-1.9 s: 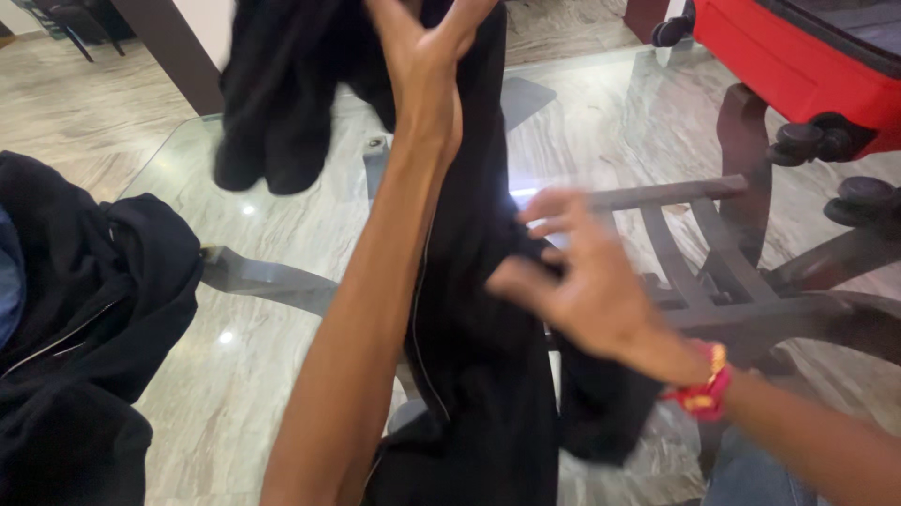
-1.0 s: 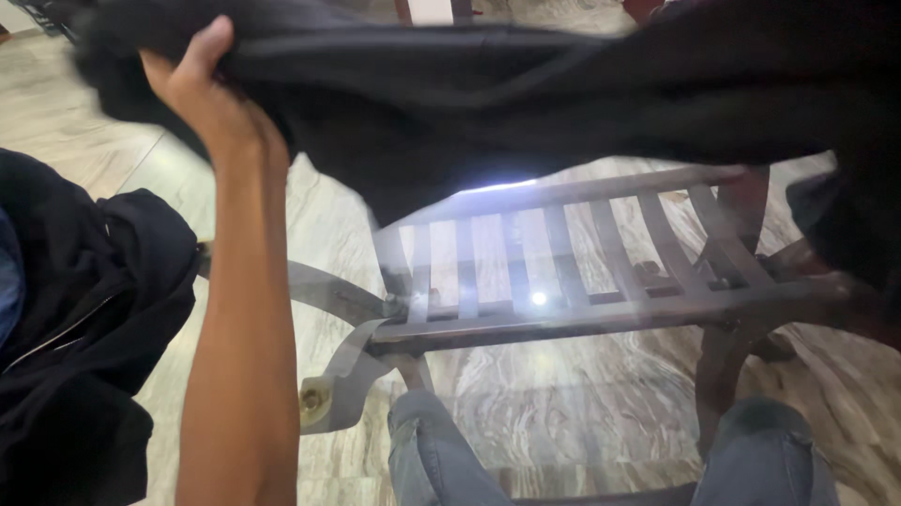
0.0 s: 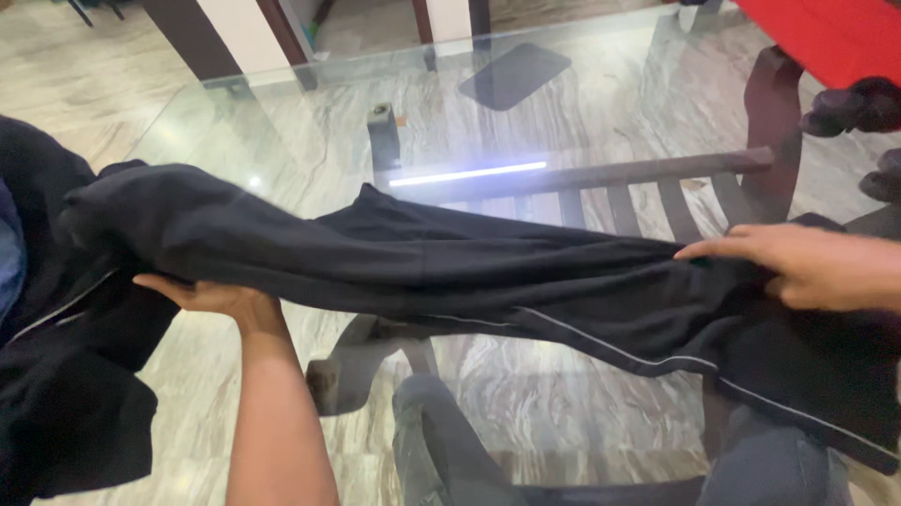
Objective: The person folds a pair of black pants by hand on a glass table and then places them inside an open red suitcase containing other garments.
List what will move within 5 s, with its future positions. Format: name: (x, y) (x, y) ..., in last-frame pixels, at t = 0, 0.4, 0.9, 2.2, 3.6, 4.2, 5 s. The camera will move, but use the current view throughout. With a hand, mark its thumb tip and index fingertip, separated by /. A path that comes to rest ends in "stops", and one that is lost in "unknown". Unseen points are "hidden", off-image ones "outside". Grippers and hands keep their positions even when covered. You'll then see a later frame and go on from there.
black pants with white piping: (465, 267) (512, 264) (535, 271) (544, 229) (511, 204) (530, 210) (522, 212)
left hand: (170, 269)/(190, 216) (159, 285)/(202, 226) (194, 225)/(240, 197) (288, 209)/(260, 203) (277, 226)/(256, 193) (462, 170)/(480, 163) (456, 175)/(466, 161)
right hand: (781, 294)/(678, 253) (841, 276)/(753, 241) (704, 214)/(677, 179) (510, 188)/(500, 155) (695, 280)/(672, 202) (841, 244)/(843, 185) (855, 254)/(855, 211)

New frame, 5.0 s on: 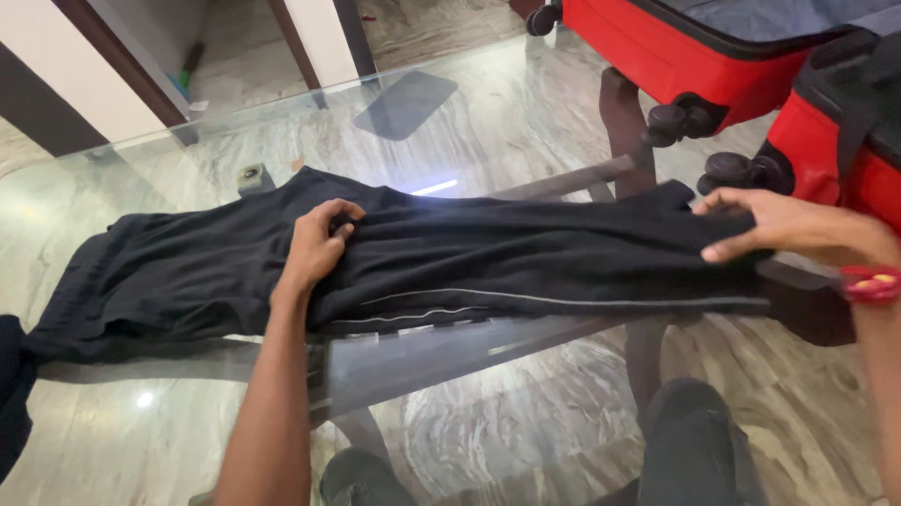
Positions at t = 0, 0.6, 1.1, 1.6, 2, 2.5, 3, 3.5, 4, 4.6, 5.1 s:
black pants with white piping: (415, 253) (419, 267) (408, 226) (388, 229) (376, 221) (371, 231) (370, 216) (358, 230) (355, 238) stops
left hand: (346, 224)/(355, 209) (349, 210)/(366, 191) (294, 160)/(294, 162) (276, 177)/(274, 176) (191, 160)/(188, 162) (283, 187)/(268, 167) (334, 269)/(328, 258) (313, 239)/(296, 245) (526, 297)/(521, 272) (530, 295)/(520, 285) (540, 317)/(528, 305)
right hand: (706, 258)/(704, 218) (739, 224)/(741, 209) (744, 192)/(764, 162) (690, 250)/(694, 201) (700, 183)/(706, 137) (650, 227)/(646, 204) (638, 217)/(643, 196) (598, 201)/(604, 173) (578, 170)/(562, 179) (585, 176)/(590, 167) (534, 255)/(530, 230)

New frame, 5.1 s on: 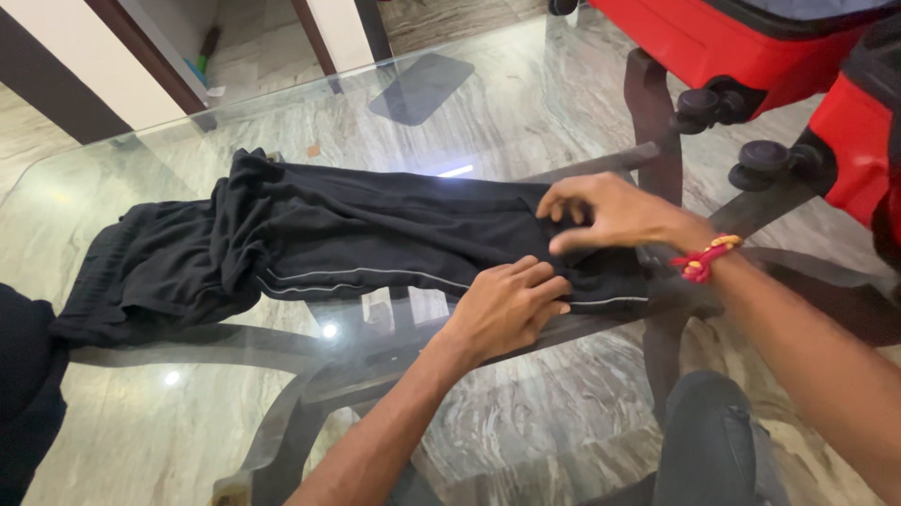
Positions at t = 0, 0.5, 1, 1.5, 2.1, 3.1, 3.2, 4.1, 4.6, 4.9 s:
black pants with white piping: (369, 229) (364, 226) (366, 225) (403, 196) (400, 199) (408, 205) (411, 206) (435, 236) (409, 233) (425, 227)
left hand: (569, 310)/(557, 297) (571, 308)/(549, 297) (499, 244)/(494, 246) (256, 233)/(248, 235) (197, 259)/(169, 254) (203, 266)/(180, 251) (198, 262)/(166, 247) (162, 300)/(106, 309) (318, 254)/(303, 227) (312, 234)/(289, 211)
right hand: (560, 243)/(554, 218) (629, 149)/(637, 149) (526, 243)/(525, 224) (636, 210)/(618, 154) (602, 216)/(598, 154) (507, 261)/(489, 238) (528, 254)/(517, 238) (593, 218)/(588, 170) (552, 217)/(545, 167) (614, 164)/(616, 143)

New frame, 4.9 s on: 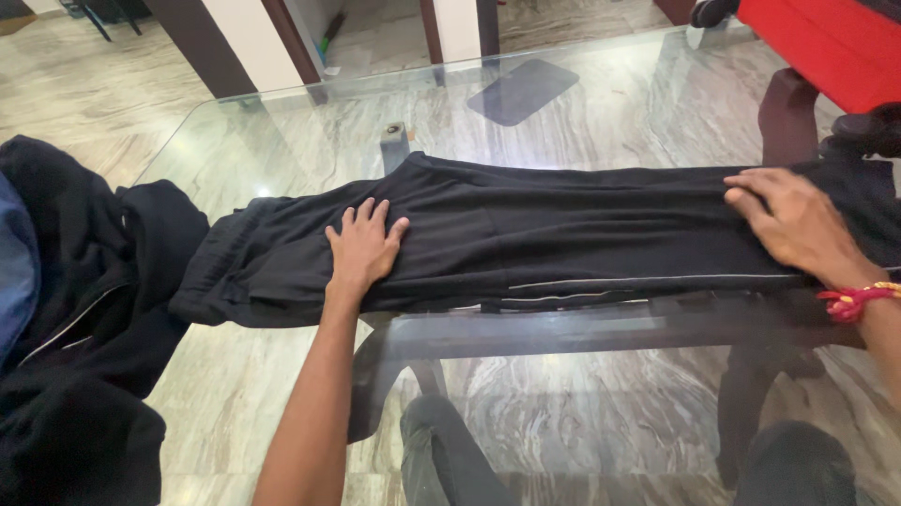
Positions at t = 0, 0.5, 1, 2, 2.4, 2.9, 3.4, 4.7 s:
black pants with white piping: (514, 235) (519, 256) (522, 247) (510, 260) (512, 273) (516, 255) (510, 255) (518, 258)
left hand: (405, 224)/(387, 199) (501, 199)/(500, 194) (500, 158)/(497, 154) (487, 186)/(472, 173) (576, 217)/(558, 176) (658, 278)/(622, 212) (662, 318)/(674, 291) (722, 320)/(700, 249)
right hand: (726, 201)/(730, 181) (673, 243)/(668, 237) (595, 328)/(591, 307) (788, 226)/(806, 188) (806, 219)/(854, 183) (681, 251)/(697, 202) (808, 212)/(849, 178) (843, 221)/(868, 153)

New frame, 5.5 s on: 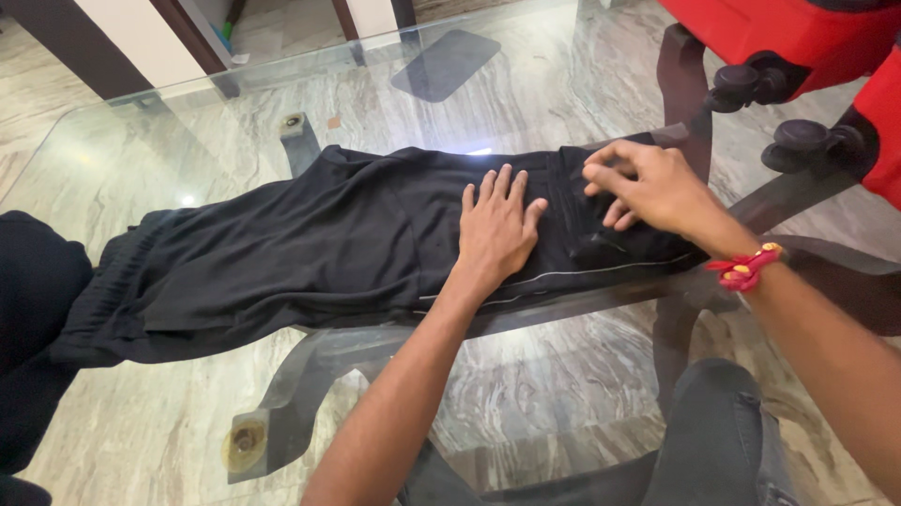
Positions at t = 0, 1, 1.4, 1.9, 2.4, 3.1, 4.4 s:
black pants with white piping: (415, 236) (407, 225) (409, 240) (425, 239) (396, 245) (373, 248) (438, 304)
left hand: (542, 203)/(521, 170) (446, 232)/(383, 194) (515, 259)/(468, 200) (568, 279)/(538, 221) (517, 215)/(523, 207) (503, 237)/(496, 210) (344, 326)/(290, 279)
right hand: (587, 178)/(589, 170) (599, 198)/(603, 138) (586, 204)/(596, 150) (679, 194)/(728, 174) (601, 177)/(602, 134) (538, 225)/(548, 167) (641, 341)/(645, 245)

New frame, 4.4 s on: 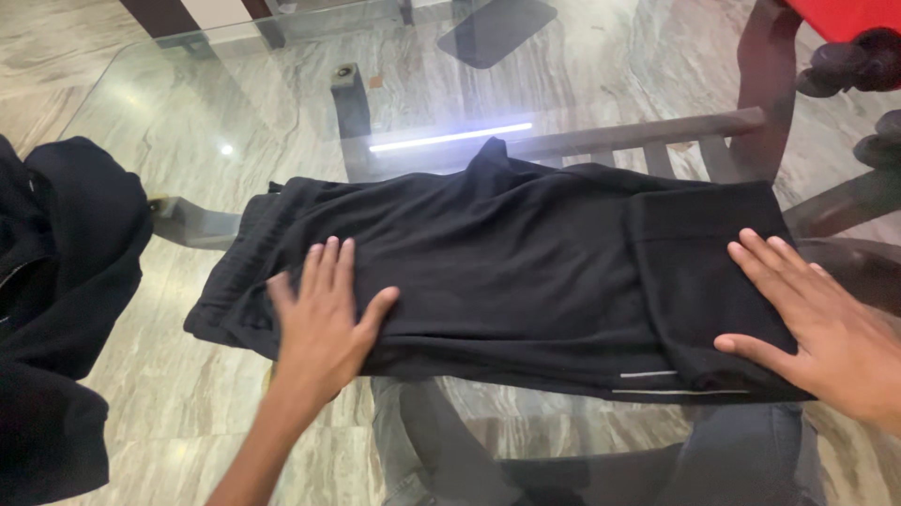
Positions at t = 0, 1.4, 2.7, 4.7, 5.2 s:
black pants with white piping: (500, 278) (536, 337) (475, 368) (609, 318) (530, 332)
left hand: (401, 288)/(348, 232) (412, 349)/(361, 273) (559, 247)/(544, 222) (609, 401)/(583, 323) (524, 314)/(534, 309)
right hand: (716, 346)/(737, 243) (819, 343)/(847, 328) (562, 367)/(578, 341) unknown

